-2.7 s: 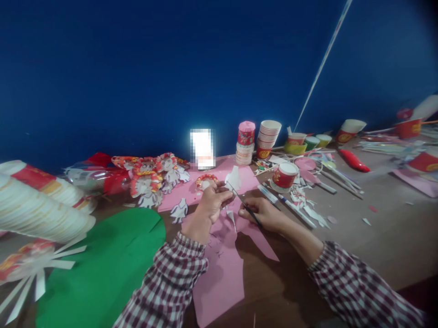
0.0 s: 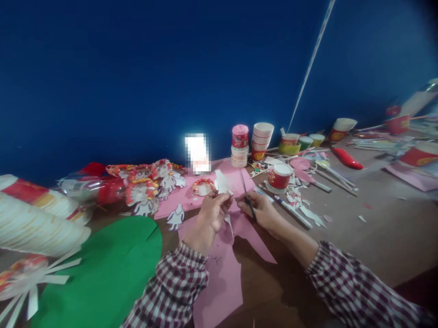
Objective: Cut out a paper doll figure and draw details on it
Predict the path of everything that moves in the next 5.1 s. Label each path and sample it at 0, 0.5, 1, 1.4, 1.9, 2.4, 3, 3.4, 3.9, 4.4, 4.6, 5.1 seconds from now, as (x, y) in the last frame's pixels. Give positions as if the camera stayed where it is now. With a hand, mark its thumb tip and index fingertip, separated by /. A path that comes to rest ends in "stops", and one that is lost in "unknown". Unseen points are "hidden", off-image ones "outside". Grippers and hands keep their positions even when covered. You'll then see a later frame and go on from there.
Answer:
white paper doll cutout: (223, 184) (234, 189) (239, 191) (227, 186) (237, 189) (236, 192) (237, 193) (234, 193) stops
left hand: (233, 195)/(225, 192) (243, 202)/(236, 192) (243, 203)/(236, 193) (233, 196)/(226, 194) (239, 201)/(235, 193) (241, 205)/(238, 196) (240, 205)/(237, 196) stops
right hand: (236, 204)/(240, 202) (241, 200)/(246, 190) (244, 201)/(244, 194) (248, 200)/(245, 191) (241, 203)/(244, 194) (241, 205)/(242, 197) (240, 209)/(244, 201) (237, 210)/(245, 202) (233, 211)/(244, 202) (236, 209)/(243, 199) stops

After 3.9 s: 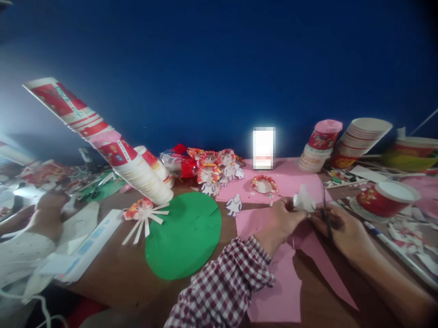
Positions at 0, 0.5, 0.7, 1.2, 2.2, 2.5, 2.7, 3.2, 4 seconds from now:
white paper doll cutout: (304, 200) (303, 200) (303, 200) (303, 200) (303, 201) (302, 200) (304, 199) (302, 199) (285, 181)
left hand: (308, 213)/(304, 205) (308, 213)/(305, 206) (308, 213)/(304, 206) (308, 214)/(303, 206) (307, 214)/(305, 206) (308, 214)/(304, 206) (306, 212)/(303, 203) (309, 207)/(303, 201) (295, 190)/(287, 187)
right hand: (305, 220)/(319, 214) (308, 219)/(317, 211) (308, 219)/(316, 210) (309, 216)/(316, 209) (308, 218)/(313, 211) (308, 219)/(312, 209) (309, 214)/(313, 208) (312, 212)/(314, 205) (307, 218)/(304, 212)

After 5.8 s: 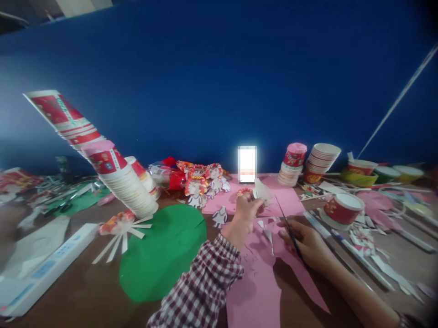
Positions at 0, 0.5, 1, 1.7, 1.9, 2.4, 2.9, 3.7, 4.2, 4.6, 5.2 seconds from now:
white paper doll cutout: (262, 191) (262, 191) (261, 191) (263, 190) (267, 191) (273, 194) (275, 195) (278, 197) stops
left hand: (267, 199)/(263, 197) (267, 200)/(263, 198) (266, 200)/(262, 198) (268, 198)/(263, 196) (272, 200)/(267, 199) (278, 204)/(271, 200) (278, 206)/(274, 203) (277, 211)/(274, 201) (277, 211)/(270, 199) stops
right hand: (278, 233)/(277, 224) (278, 233)/(277, 224) (277, 233)/(276, 224) (278, 237)/(277, 229) (279, 236)/(277, 231) stops

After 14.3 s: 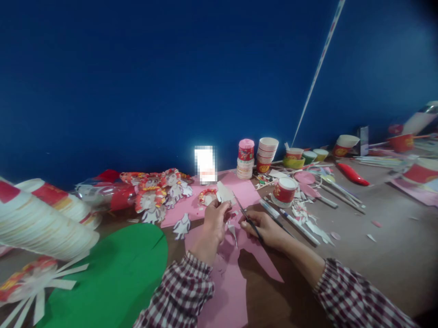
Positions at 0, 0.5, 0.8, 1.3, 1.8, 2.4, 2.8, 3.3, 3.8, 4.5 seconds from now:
white paper doll cutout: (224, 193) (226, 191) (230, 192) (230, 191) (225, 190) (225, 192) (226, 192) (220, 199) (220, 198) (221, 205)

